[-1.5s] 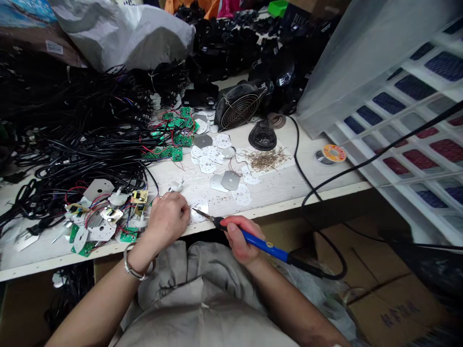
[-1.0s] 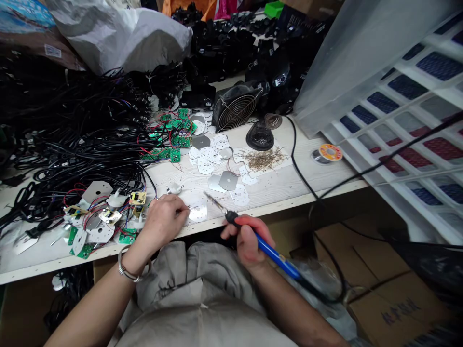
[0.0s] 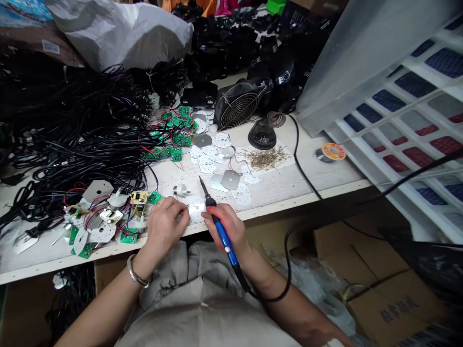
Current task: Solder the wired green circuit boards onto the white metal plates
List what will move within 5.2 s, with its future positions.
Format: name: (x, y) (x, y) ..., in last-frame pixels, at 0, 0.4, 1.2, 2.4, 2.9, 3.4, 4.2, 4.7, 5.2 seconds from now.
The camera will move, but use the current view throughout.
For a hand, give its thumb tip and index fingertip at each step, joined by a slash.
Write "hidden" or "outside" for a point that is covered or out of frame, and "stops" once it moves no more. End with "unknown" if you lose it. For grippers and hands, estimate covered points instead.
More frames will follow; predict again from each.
blue soldering iron: (221, 231) (251, 230) (241, 234) (265, 219) (262, 218) (267, 220) (271, 219) (284, 215) (290, 213)
white metal plate: (196, 212) (196, 212) (196, 212) (187, 195) (32, 201) (73, 186) stops
small white motor with wires: (181, 191) (181, 191) (181, 191) (173, 197) hidden hidden hidden hidden hidden
left hand: (185, 208)/(186, 211) (184, 210)/(184, 214) (183, 210)/(184, 215) (176, 199)/(174, 204) (61, 197)/(60, 197) (165, 185)/(168, 175) (209, 169)/(201, 164) (205, 185)/(209, 185) (242, 167)/(239, 171)
right hand: (208, 219)/(205, 210) (234, 215)/(226, 215) (223, 220)/(215, 224) (264, 204)/(250, 203) (262, 204)/(249, 203) (266, 209)/(255, 199) (268, 211)/(263, 198) (282, 208)/(281, 195) (285, 205)/(289, 194)

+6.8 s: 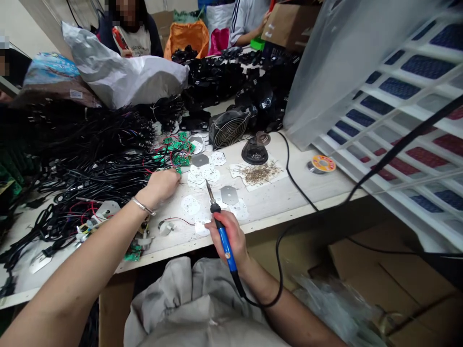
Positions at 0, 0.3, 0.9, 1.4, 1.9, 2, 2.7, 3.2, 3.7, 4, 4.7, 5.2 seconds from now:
blue soldering iron: (223, 236) (223, 236) (220, 235) (225, 236) (304, 218) (302, 218) (301, 221) (233, 229) (225, 230) (229, 230) (238, 231) (235, 230)
white metal plate: (203, 227) (193, 224) stops
left hand: (178, 182)/(177, 185) (168, 183)/(168, 187) (171, 195)/(170, 198) (177, 209)/(179, 209) (180, 209)/(179, 211) (180, 209)/(180, 211) (184, 211)/(185, 214) (182, 215)/(184, 218) (182, 215)/(184, 219) (182, 215)/(184, 219) (181, 205)/(184, 199) (181, 208)/(182, 212)
right hand: (213, 226)/(214, 215) (215, 227)/(214, 217) (211, 226)/(209, 216) (216, 229)/(214, 218) (296, 198)/(291, 200) (294, 198)/(291, 201) (294, 201)/(292, 205) (217, 215)/(215, 220) (212, 218)/(211, 222) (216, 217)/(214, 221) (224, 215)/(222, 218) (222, 216)/(220, 219)

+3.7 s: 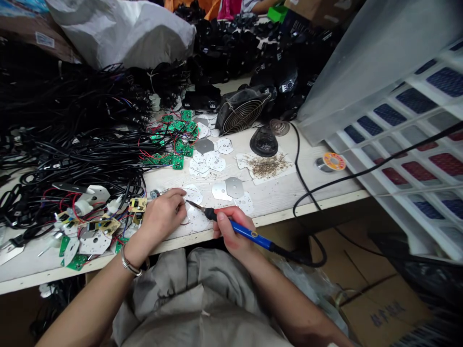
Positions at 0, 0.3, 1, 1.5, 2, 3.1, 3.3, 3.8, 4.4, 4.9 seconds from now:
blue soldering iron: (233, 226) (237, 226) (247, 227) (244, 227) (232, 226) (237, 223) (240, 220) (245, 222) (247, 223) (235, 222)
wired green circuit board: hidden hidden hidden hidden hidden hidden hidden (167, 152) (181, 167) (176, 178)
left hand: (181, 205)/(182, 210) (181, 205)/(182, 210) (183, 196)/(186, 189) (180, 198)/(181, 202) (179, 200)/(182, 203) (179, 200)/(182, 204) (179, 202)/(181, 205) (174, 148)/(171, 151) (179, 169)/(178, 172) (178, 196)/(178, 202)
right hand: (218, 212)/(215, 215) (223, 212)/(219, 215) (232, 209)/(228, 212) (229, 211)/(225, 213) (216, 213)/(212, 214) (222, 210)/(220, 207) (224, 209)/(225, 205) (230, 210)/(231, 205) (232, 212)/(232, 206) (219, 211)/(217, 209)

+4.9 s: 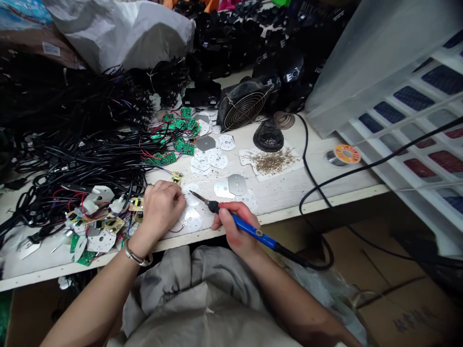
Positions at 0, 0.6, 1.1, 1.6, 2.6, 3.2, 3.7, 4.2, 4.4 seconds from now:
blue soldering iron: (236, 221) (224, 219) (224, 218) (226, 218) (206, 221) (300, 223) (322, 214) stops
left hand: (180, 195)/(180, 200) (178, 194)/(180, 199) (179, 192)/(179, 197) (179, 192)/(179, 197) (180, 185)/(179, 188) (183, 185)/(182, 188) (184, 192)/(184, 196) stops
right hand: (220, 209)/(218, 208) (208, 208)/(208, 208) (209, 207)/(209, 207) (209, 206)/(210, 205) (195, 210)/(190, 203) (282, 201)/(276, 194) (313, 192)/(306, 195) stops

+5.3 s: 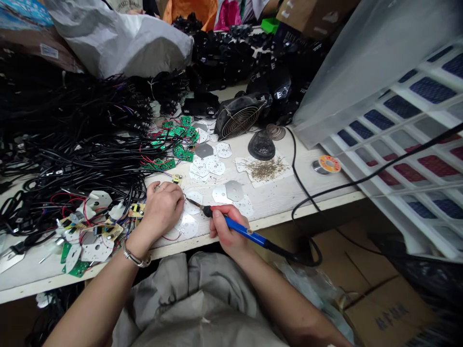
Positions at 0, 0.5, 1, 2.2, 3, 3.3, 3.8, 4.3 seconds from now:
blue soldering iron: (230, 224) (235, 223) (229, 223) (237, 225) (246, 230) (247, 230) (248, 229) (251, 229)
white metal plate: (192, 201) (192, 201) (192, 201) (192, 201) (192, 201) (194, 201) (201, 193) (201, 193)
wired green circuit board: (176, 178) (177, 179) (177, 178) (177, 179) (175, 181) (175, 168) (167, 197) (167, 197)
left hand: (181, 197)/(183, 204) (181, 197)/(183, 204) (182, 197)/(183, 204) (181, 197)/(181, 204) (160, 173)/(162, 173) (158, 167)/(157, 170) (150, 173)/(156, 173) (165, 161)/(160, 163)
right hand: (213, 211)/(210, 212) (220, 209)/(215, 210) (212, 212)/(208, 212) (225, 212)/(221, 208) (232, 215)/(230, 209) (234, 215)/(231, 210) (236, 215)/(233, 208) (240, 214)/(238, 208)

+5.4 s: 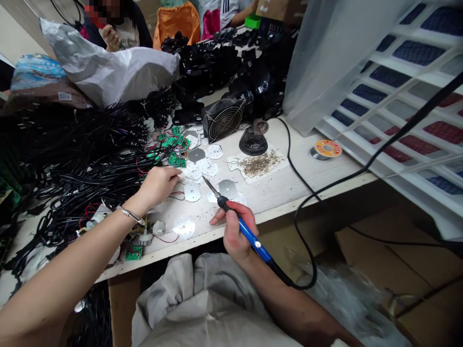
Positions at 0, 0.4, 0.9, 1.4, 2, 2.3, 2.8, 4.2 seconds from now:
blue soldering iron: (240, 225) (241, 225) (214, 243) (192, 230) (218, 235) (232, 240) (231, 239) (227, 239)
white metal plate: (184, 227) (184, 227) (184, 227) (179, 227) (174, 227) stops
left hand: (178, 177)/(182, 177) (168, 183)/(172, 185) (160, 167)/(162, 171) (172, 225)/(173, 226) (176, 225)/(181, 227) (174, 224)/(177, 226) (173, 228)/(178, 228) (169, 229)/(171, 231)
right hand: (230, 212)/(227, 205) (230, 211)/(227, 204) (198, 228)/(193, 223) (187, 224)/(177, 211) (214, 235)/(203, 218) (221, 227)/(211, 228) (217, 226)/(209, 229) (210, 227)/(208, 228)

